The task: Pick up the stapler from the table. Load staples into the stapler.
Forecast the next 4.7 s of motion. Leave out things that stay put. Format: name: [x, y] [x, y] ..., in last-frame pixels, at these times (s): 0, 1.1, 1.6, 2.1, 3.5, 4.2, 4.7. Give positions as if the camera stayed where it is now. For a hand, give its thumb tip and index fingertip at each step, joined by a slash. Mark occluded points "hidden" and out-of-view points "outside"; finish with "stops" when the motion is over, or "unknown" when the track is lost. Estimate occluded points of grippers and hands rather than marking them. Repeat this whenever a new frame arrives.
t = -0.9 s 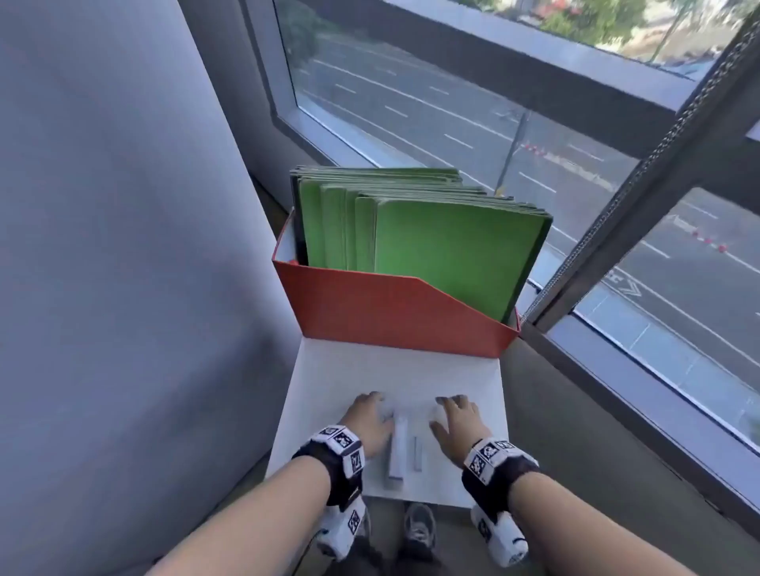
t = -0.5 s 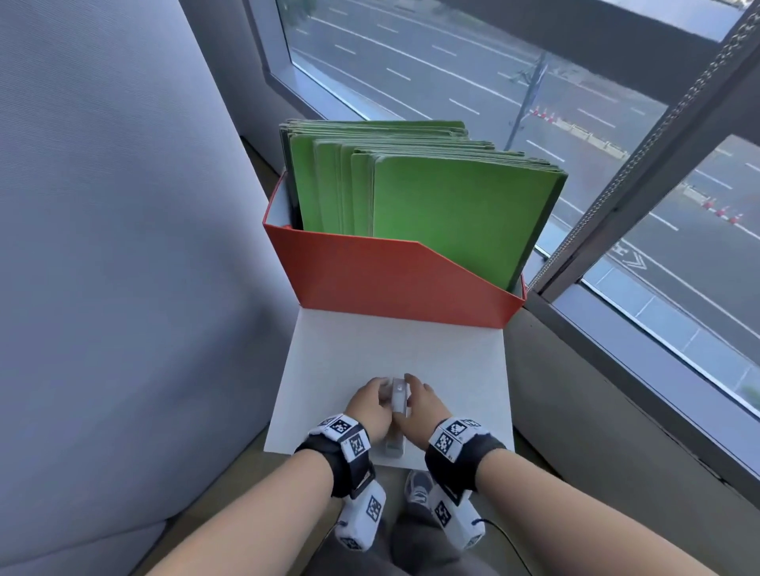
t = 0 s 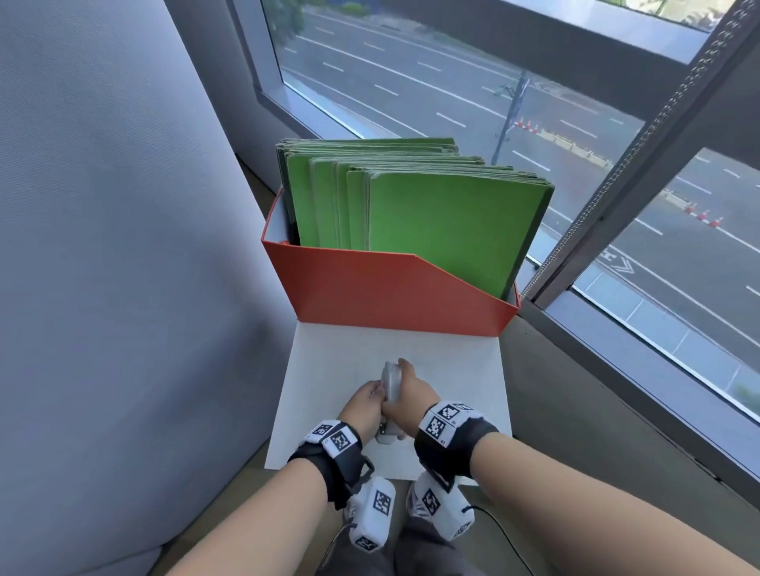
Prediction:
light grey stapler: [389, 400] [380, 377] [392, 366] [382, 366] [386, 382] stops
strip of staples: [418, 432] [418, 432] [418, 432] [418, 432] [390, 393] [387, 397] [386, 398]
left hand: [382, 386]/[394, 386] [375, 377]/[390, 360] [374, 386]/[390, 373] [373, 363]/[381, 376] [383, 379]/[391, 388] [383, 383]/[389, 393] [383, 391]/[389, 394]
right hand: [386, 399]/[403, 358] [384, 365]/[389, 369] [402, 323]/[424, 319] [414, 370]/[427, 365] [393, 384]/[395, 378] [389, 389]/[391, 385] [388, 388]/[386, 384]

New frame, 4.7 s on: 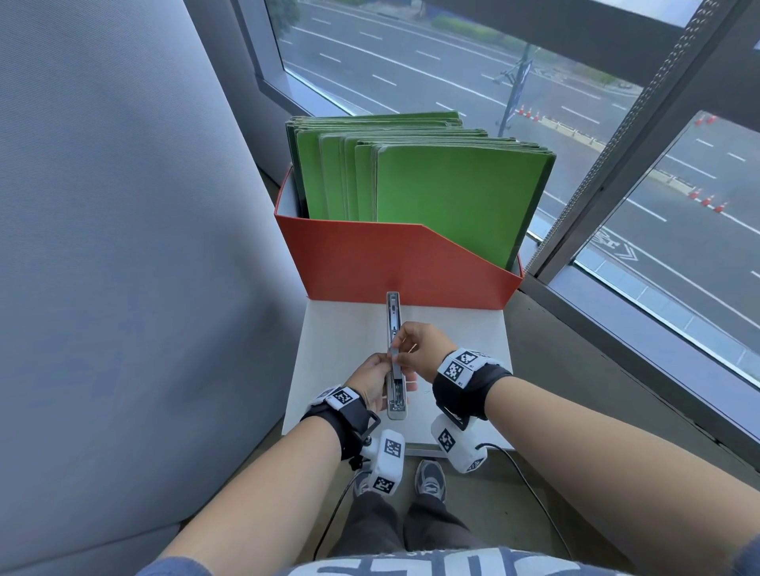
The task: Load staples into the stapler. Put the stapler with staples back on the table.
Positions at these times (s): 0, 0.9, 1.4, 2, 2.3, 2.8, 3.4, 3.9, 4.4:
light grey stapler: [394, 354] [392, 353] [396, 353] [399, 354] [397, 352] [394, 372] [399, 366] [380, 361] [331, 332]
strip of staples: [397, 365] [395, 380] hidden hidden hidden hidden hidden hidden hidden
left hand: [393, 361]/[399, 363] [390, 352]/[394, 360] [390, 355]/[395, 363] [393, 357]/[397, 364] [384, 341]/[399, 359] [400, 337]/[410, 353] [407, 347]/[404, 346] [388, 337]/[390, 342] [332, 309]/[338, 322]
right hand: [398, 356]/[397, 351] [397, 380]/[395, 376] [414, 310]/[414, 321] [404, 295]/[405, 300] [398, 297]/[399, 293] [408, 380]/[396, 371] [400, 364]/[403, 346] [383, 361]/[382, 343] [332, 318]/[334, 311]

